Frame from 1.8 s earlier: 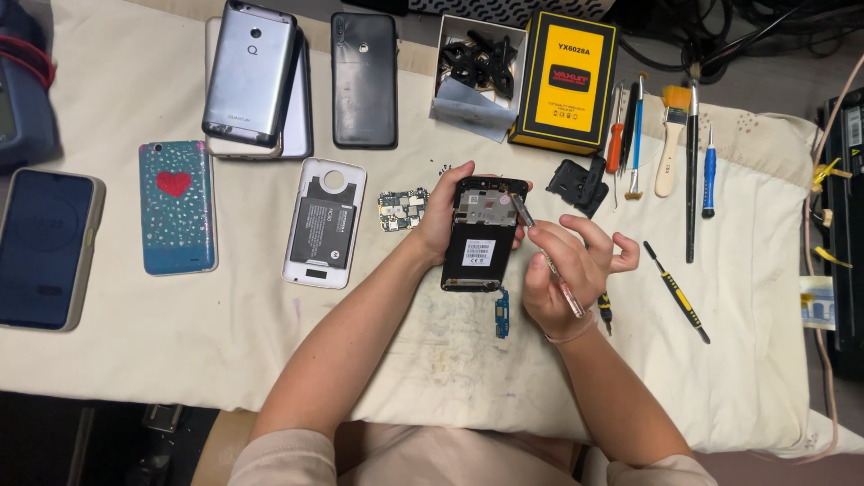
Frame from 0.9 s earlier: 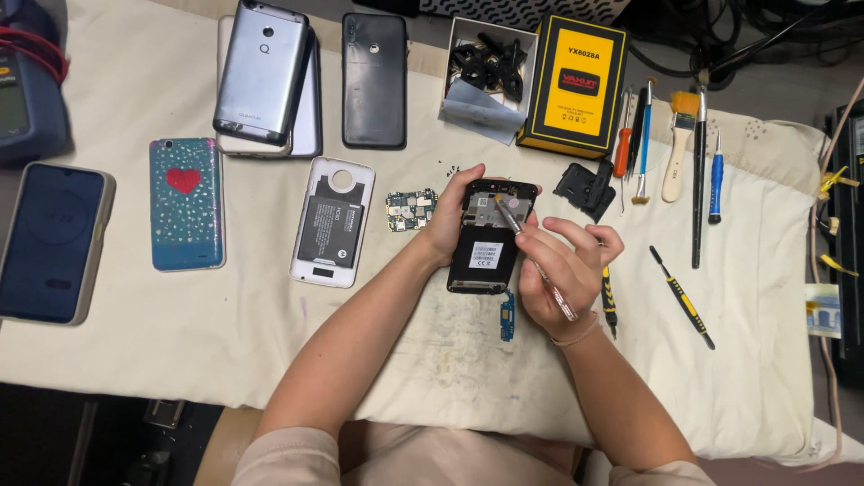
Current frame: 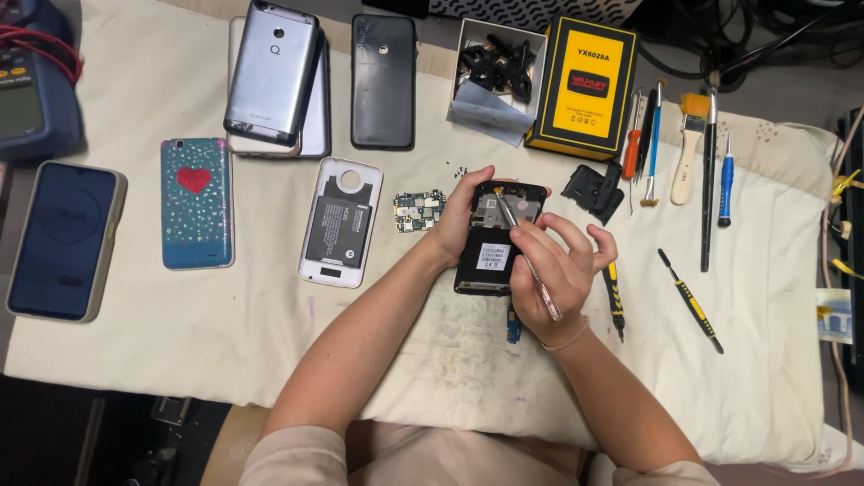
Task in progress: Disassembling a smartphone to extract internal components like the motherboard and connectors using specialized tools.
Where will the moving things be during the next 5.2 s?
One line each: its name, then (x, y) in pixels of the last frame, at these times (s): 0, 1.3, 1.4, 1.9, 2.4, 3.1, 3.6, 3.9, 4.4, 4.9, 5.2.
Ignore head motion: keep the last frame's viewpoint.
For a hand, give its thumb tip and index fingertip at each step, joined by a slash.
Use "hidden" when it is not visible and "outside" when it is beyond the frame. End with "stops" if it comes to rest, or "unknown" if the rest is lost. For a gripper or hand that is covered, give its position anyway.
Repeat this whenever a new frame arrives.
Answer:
small pink-handled brush: (529, 257) (528, 249) (530, 258) (536, 258) (523, 272) (523, 273) (534, 273) (566, 266) (564, 263) (557, 280) (553, 279)
left hand: (491, 161)/(528, 193) (499, 160)/(528, 205) (498, 155)/(532, 200) (498, 165)/(529, 196) (494, 164)/(530, 196) (487, 162)/(546, 202) (486, 160)/(544, 212) (489, 163)/(547, 210) (487, 164)/(545, 207) stops
right hand: (521, 257)/(509, 232) (521, 249)/(510, 227) (522, 257)/(512, 235) (525, 252)/(520, 233) (511, 262)/(502, 246) (514, 270)/(503, 256) (526, 271)/(511, 259) (559, 261)/(544, 247) (556, 257)/(544, 243) (549, 274)/(537, 270) (544, 273)/(531, 269)

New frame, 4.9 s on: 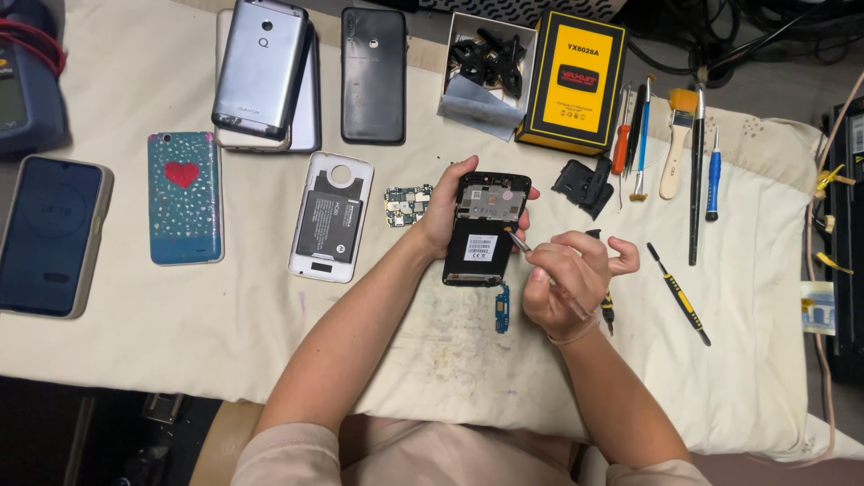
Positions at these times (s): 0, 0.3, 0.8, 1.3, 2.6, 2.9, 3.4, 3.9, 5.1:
opened black smartphone chassis: (486, 229) (486, 228) (485, 229) (486, 225) (486, 223) (487, 206) (486, 201) (482, 203) (411, 160)
small pink-handled brush: (547, 274) (543, 273) (532, 274) (515, 274) (507, 278) (509, 259) (496, 284) (496, 282) (537, 284)
left hand: (474, 157)/(534, 197) (472, 156)/(533, 196) (468, 156)/(535, 195) (465, 160)/(531, 190) (466, 160)/(532, 187) (450, 141)/(531, 163) (462, 154)/(528, 164) (454, 151)/(528, 167) (334, 151)/(438, 107)
right hand: (539, 268)/(528, 264) (534, 266)/(521, 263) (524, 269)/(510, 260) (507, 268)/(492, 258) (496, 276)/(482, 260) (501, 256)/(487, 232) (482, 277)/(468, 270) (482, 276)/(469, 271) (519, 258)/(516, 246)

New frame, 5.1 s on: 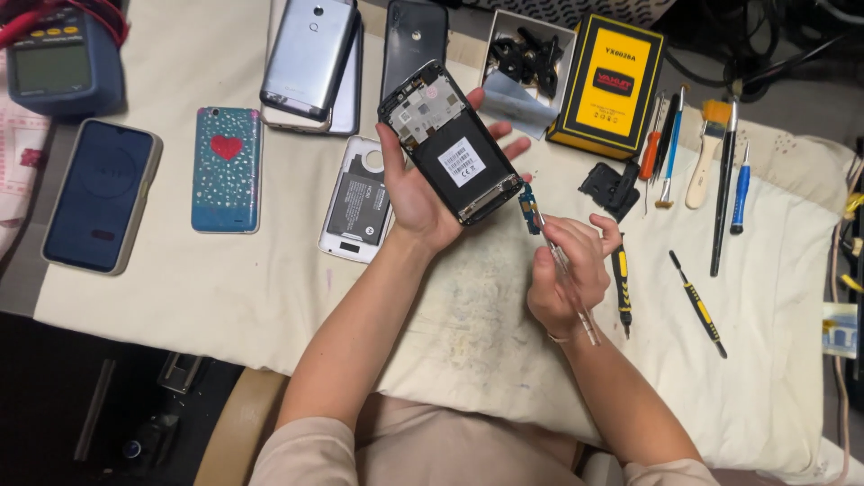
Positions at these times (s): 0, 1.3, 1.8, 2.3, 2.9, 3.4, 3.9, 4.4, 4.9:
opened black smartphone chassis: (450, 143) (465, 145) (466, 146) (473, 149) (468, 144) (478, 150) (478, 149) (476, 147) (466, 140)
small pink-handled brush: (563, 273) (523, 213) (523, 210) (510, 226) (507, 216) (492, 226) (494, 233) (494, 243) (488, 252)
left hand: (377, 129)/(479, 94) (421, 124)/(498, 131) (422, 116)/(501, 136) (426, 121)/(507, 139) (426, 118)/(503, 134) (434, 126)/(512, 149) (435, 124)/(512, 150) (431, 121)/(511, 150) (418, 119)/(500, 139)
right hand: (546, 246)/(545, 234) (524, 216)/(516, 219) (524, 216)/(531, 203) (512, 227)/(510, 231) (506, 220)/(506, 224) (489, 230)/(488, 236) (493, 235)/(491, 240) (493, 241)/(491, 247) (486, 246)/(484, 257)

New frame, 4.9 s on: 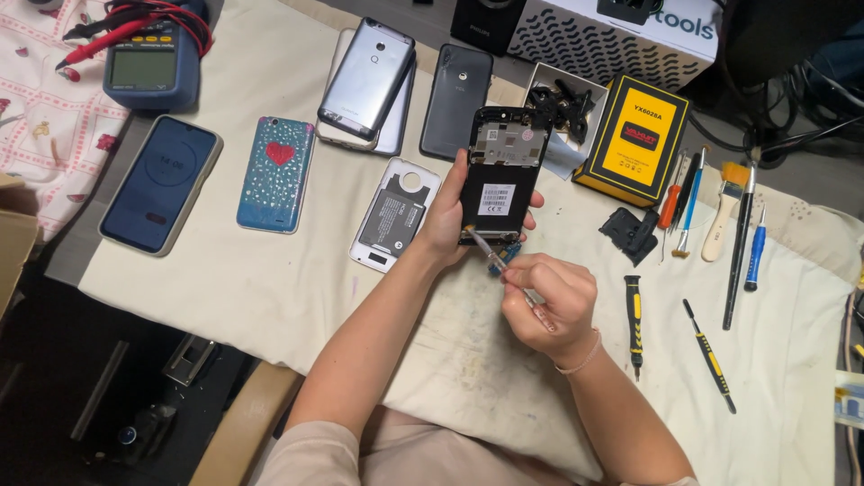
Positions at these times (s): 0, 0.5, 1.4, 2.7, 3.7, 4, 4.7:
small pink-handled brush: (512, 279) (518, 277) (535, 262) (569, 233) (542, 263) (560, 262) (527, 248)
left hand: (461, 151)/(533, 178) (456, 149)/(529, 175) (450, 148)/(522, 163) (479, 155)/(534, 184) (456, 153)/(528, 168) (466, 161)/(530, 169) (471, 166)/(539, 186)
right hand: (510, 274)/(507, 284) (517, 275)/(513, 286) (537, 259)/(532, 267) (574, 233)/(555, 219) (538, 260)/(525, 255) (561, 263)/(544, 252) (530, 255)/(507, 229)

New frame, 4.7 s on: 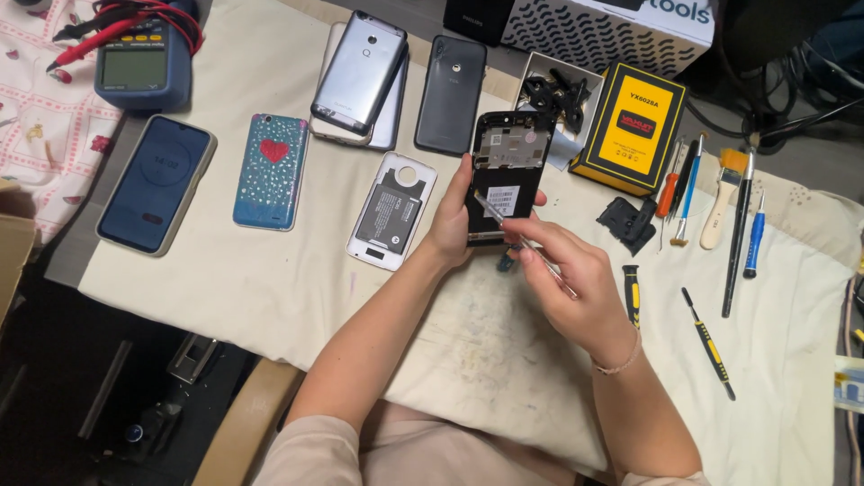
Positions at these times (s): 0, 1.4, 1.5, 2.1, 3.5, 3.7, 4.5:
small pink-handled brush: (525, 243) (546, 241) (539, 253) (527, 263) (548, 263) (540, 268) (516, 281)
right hand: (528, 249)/(505, 224) (543, 241)/(532, 220) (534, 248)/(521, 230) (524, 262)/(509, 244) (548, 256)/(527, 245) (542, 262)/(523, 254) (511, 276)/(490, 272)

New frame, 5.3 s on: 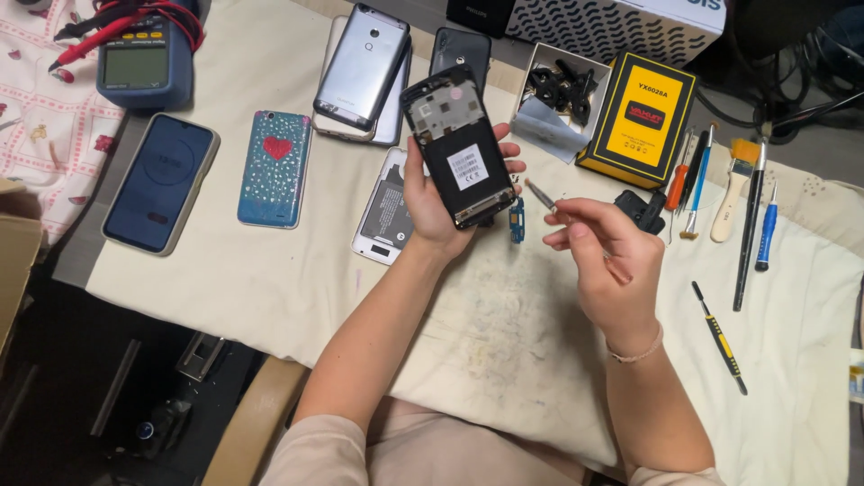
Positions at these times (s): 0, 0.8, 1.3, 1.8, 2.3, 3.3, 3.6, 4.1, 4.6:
opened black smartphone chassis: (458, 147) (446, 143) (448, 143) (449, 144) (445, 142) (431, 142) (438, 144) (437, 143) (444, 146)
small pink-handled brush: (574, 228) (526, 255) (513, 264) (515, 262) (507, 270) (528, 244) (547, 240) (538, 247) (522, 257)
left hand: (412, 136)/(504, 125) (393, 145)/(495, 114) (396, 145)/(498, 116) (395, 145)/(500, 117) (391, 148)/(494, 116) (379, 153)/(476, 110) (384, 150)/(483, 114) (383, 154)/(485, 114) (390, 156)/(494, 119)
right hand: (578, 223)/(560, 207) (517, 250)/(507, 229) (504, 260)/(489, 240) (508, 255)/(493, 239) (501, 263)/(480, 250) (517, 240)/(512, 218) (529, 228)/(515, 218) (527, 235)/(513, 227) (505, 247)/(492, 240)

